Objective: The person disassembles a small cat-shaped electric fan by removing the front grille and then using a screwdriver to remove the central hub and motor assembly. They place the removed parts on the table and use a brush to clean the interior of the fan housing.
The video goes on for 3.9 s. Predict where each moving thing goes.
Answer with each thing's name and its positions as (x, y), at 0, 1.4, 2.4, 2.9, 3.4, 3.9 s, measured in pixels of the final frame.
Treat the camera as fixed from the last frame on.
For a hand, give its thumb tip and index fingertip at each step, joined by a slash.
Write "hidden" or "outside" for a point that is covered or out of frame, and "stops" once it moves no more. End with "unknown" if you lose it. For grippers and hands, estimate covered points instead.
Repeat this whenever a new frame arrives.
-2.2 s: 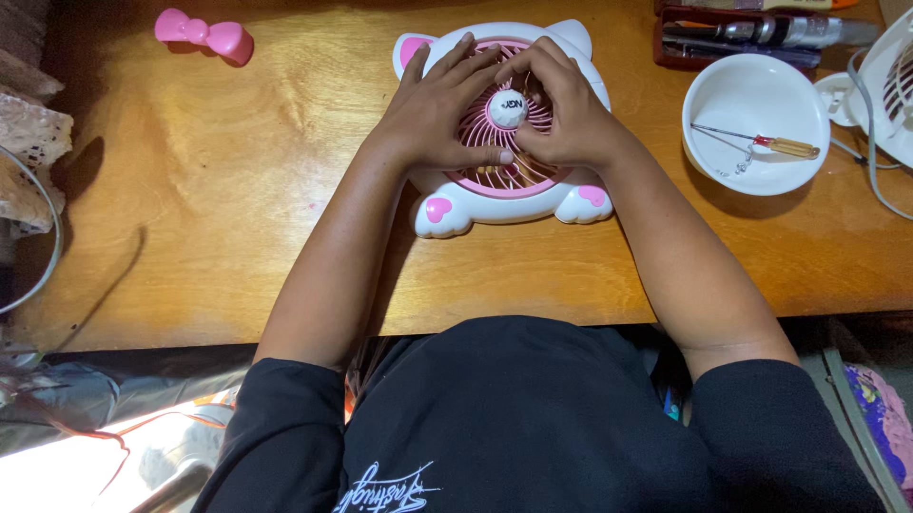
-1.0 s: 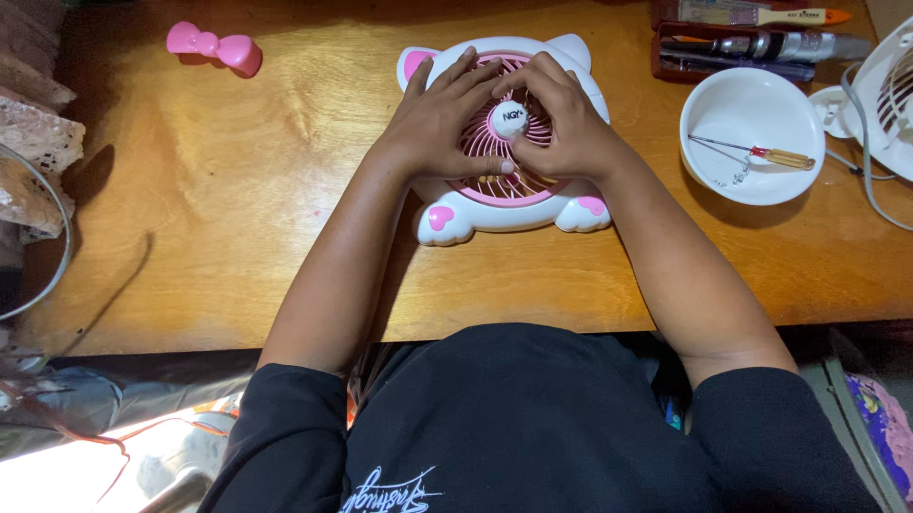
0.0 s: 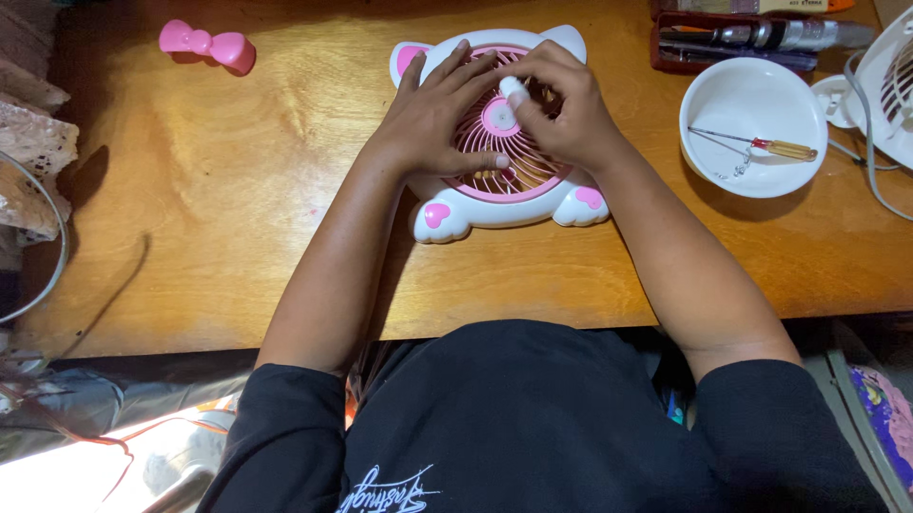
left hand: (503, 179)/(500, 68) (496, 99)/(490, 73) (486, 97)/(487, 74) (488, 100)/(486, 71) (503, 95)/(500, 68) (492, 100)/(493, 73)
right hand: (517, 99)/(505, 77) (507, 86)/(502, 61) (501, 92)/(504, 58) (501, 91)/(502, 59) (518, 75)/(509, 63) (513, 78)/(503, 66)

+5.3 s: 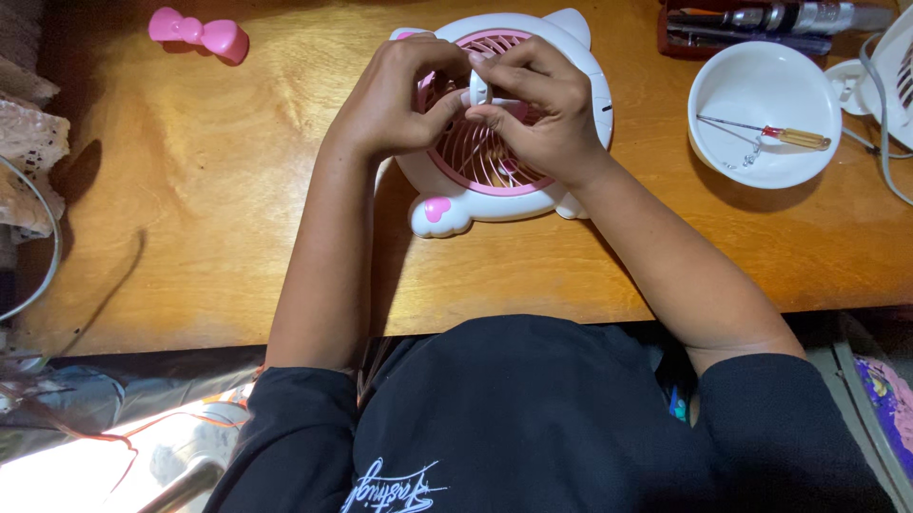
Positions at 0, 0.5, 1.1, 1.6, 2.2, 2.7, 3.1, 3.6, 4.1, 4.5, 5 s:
round white logo cap: (479, 88) (475, 79) (463, 70) (347, 34) (310, 30) (304, 28) stops
left hand: (463, 101)/(465, 70) (463, 86)/(464, 56) (450, 81)/(453, 57) (334, 45)/(337, 27) (289, 38)/(289, 36) (311, 49)/(294, 24) (313, 34)/(298, 23) (309, 37)/(306, 28) (309, 42)/(309, 39) (313, 44)/(301, 17) (306, 47)/(301, 26)
right hand: (467, 118)/(472, 62) (464, 108)/(468, 51) (464, 97)/(446, 41) (359, 39)/(337, 1) (333, 45)/(295, 13) (319, 48)/(294, 17) (313, 52)/(318, 25) (306, 50)/(288, 14) (304, 42)/(294, 18) (304, 38)/(308, 20) (304, 52)/(307, 25)

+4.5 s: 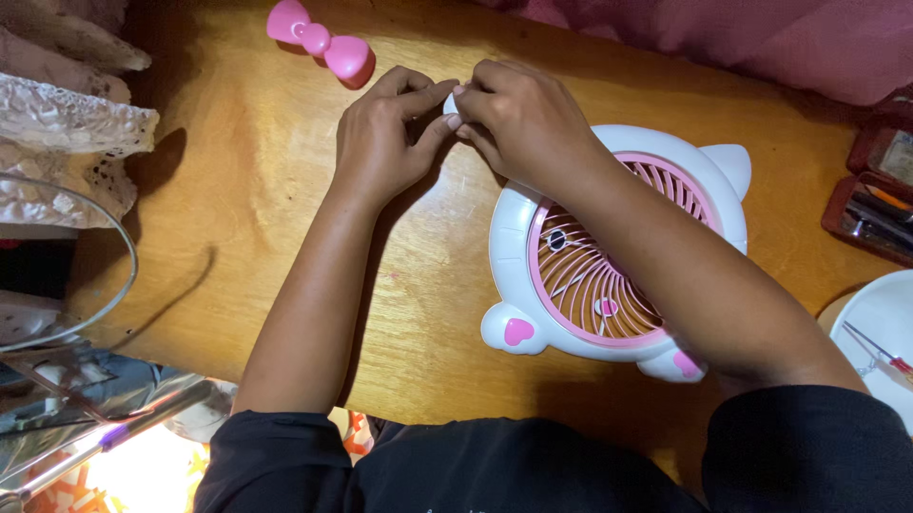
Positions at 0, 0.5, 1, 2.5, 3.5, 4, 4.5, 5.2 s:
round white logo cap: (451, 105) (448, 109) (451, 104) (457, 115) (481, 72) (417, 86) stops
left hand: (457, 121)/(453, 88) (447, 121)/(449, 95) (448, 111)/(453, 93) (446, 111)/(452, 96) (449, 151)/(470, 126) (450, 160)/(460, 143) (456, 158)/(455, 147) (549, 295)/(592, 195)
right hand: (454, 123)/(465, 106) (448, 135)/(460, 107) (447, 135)/(458, 103) (444, 139)/(463, 106) (480, 86)/(479, 48) (429, 105)/(417, 55) (456, 76)/(460, 23) (636, 326)/(624, 209)

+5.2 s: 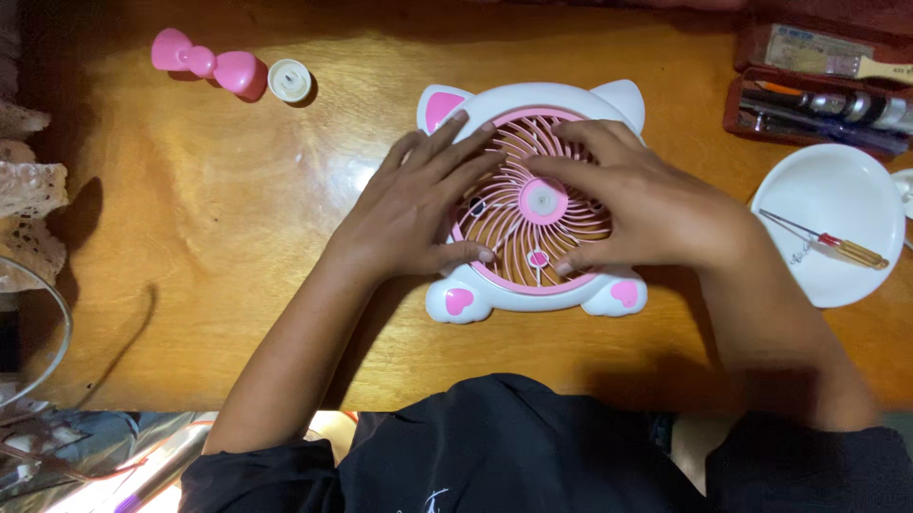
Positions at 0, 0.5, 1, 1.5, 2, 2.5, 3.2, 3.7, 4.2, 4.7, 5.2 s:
round pink fan grille: (539, 200) (539, 200) (531, 144) (535, 144) (533, 121) (518, 121) (440, 169) (309, 224) (269, 207) stops
left hand: (480, 259)/(496, 155) (454, 149)/(461, 120) (448, 168)/(450, 122) (455, 174)/(447, 130) (459, 163)/(439, 123) (433, 144)/(425, 119) (357, 176)/(353, 177) (228, 225)/(223, 225) (201, 214)/(194, 203) (313, 238)/(305, 201) (485, 242)/(506, 174)
right hand: (569, 270)/(529, 161) (560, 149)/(576, 111) (585, 150)/(578, 135) (588, 156)/(596, 131) (590, 158)/(612, 91) (553, 157)/(596, 80) (522, 187)/(534, 119) (419, 225)/(416, 172) (387, 250)/(379, 203) (465, 212)/(466, 163) (547, 185)/(538, 149)

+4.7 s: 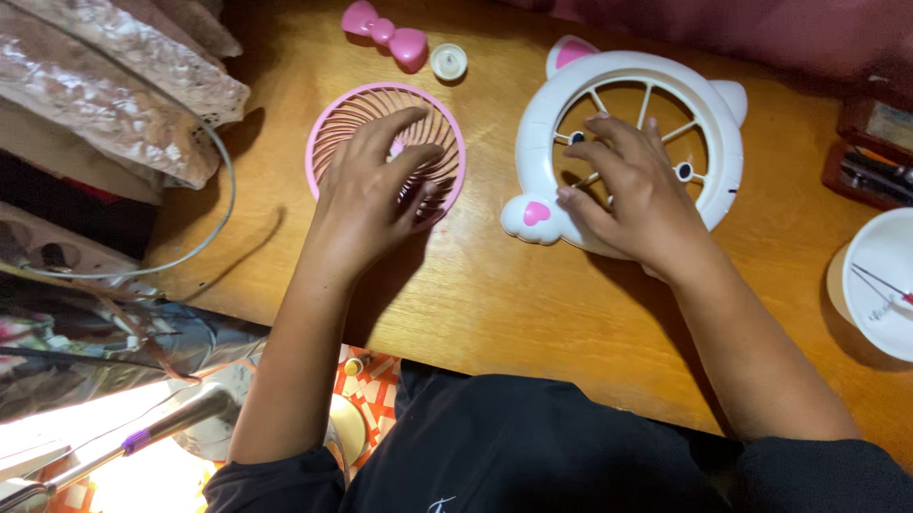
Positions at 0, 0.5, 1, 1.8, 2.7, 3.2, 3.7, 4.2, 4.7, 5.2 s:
silver electric screwdriver: (882, 171) (882, 171) (882, 171) (882, 171) outside (908, 169) outside outside (780, 191) (690, 233)
left hand: (427, 190)/(434, 153) (580, 226)/(620, 165) (598, 195)/(635, 138) (630, 154)/(657, 118) (640, 146)/(656, 126) (637, 143)/(647, 122) (639, 143)/(649, 123) (645, 149)/(654, 126) (673, 145)/(684, 90) (687, 167)/(731, 146)
right hand: (564, 197)/(574, 153) (643, 188)/(641, 155) (644, 168)/(657, 151) (666, 143)/(685, 112) outside outside outside outside (837, 119)/(812, 110) (702, 174)/(723, 118)

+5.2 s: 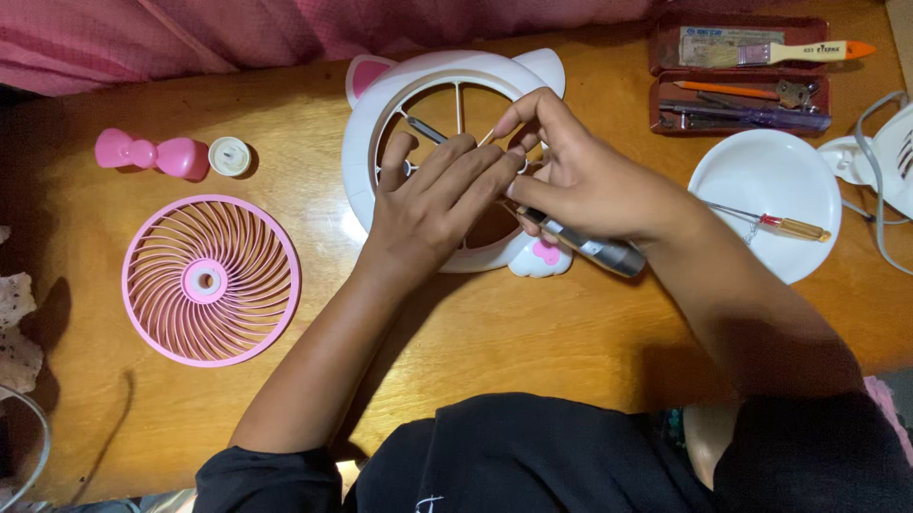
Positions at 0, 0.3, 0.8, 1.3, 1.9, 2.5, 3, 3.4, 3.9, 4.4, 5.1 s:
silver electric screwdriver: (549, 225) (534, 178) (494, 82) (537, 56) (560, 47) (530, 78) (520, 74) (521, 77) (522, 81) (522, 80) (480, 79)
left hand: (491, 181)/(513, 150) (475, 174)/(462, 132) (464, 151)/(442, 121) (533, 455)/(533, 466) (502, 482)/(510, 494) (440, 168)/(451, 145) (445, 194)/(464, 157) stops
right hand: (500, 187)/(494, 127) (575, 154)/(517, 143) (514, 66)/(515, 16) (554, 14)/outside (582, 1)/outside (545, 34)/(567, 10) (544, 34)/(561, 20) (542, 32)/(564, 18) (539, 29)/(569, 2) (538, 30)/outside (450, 77)/(510, 61)

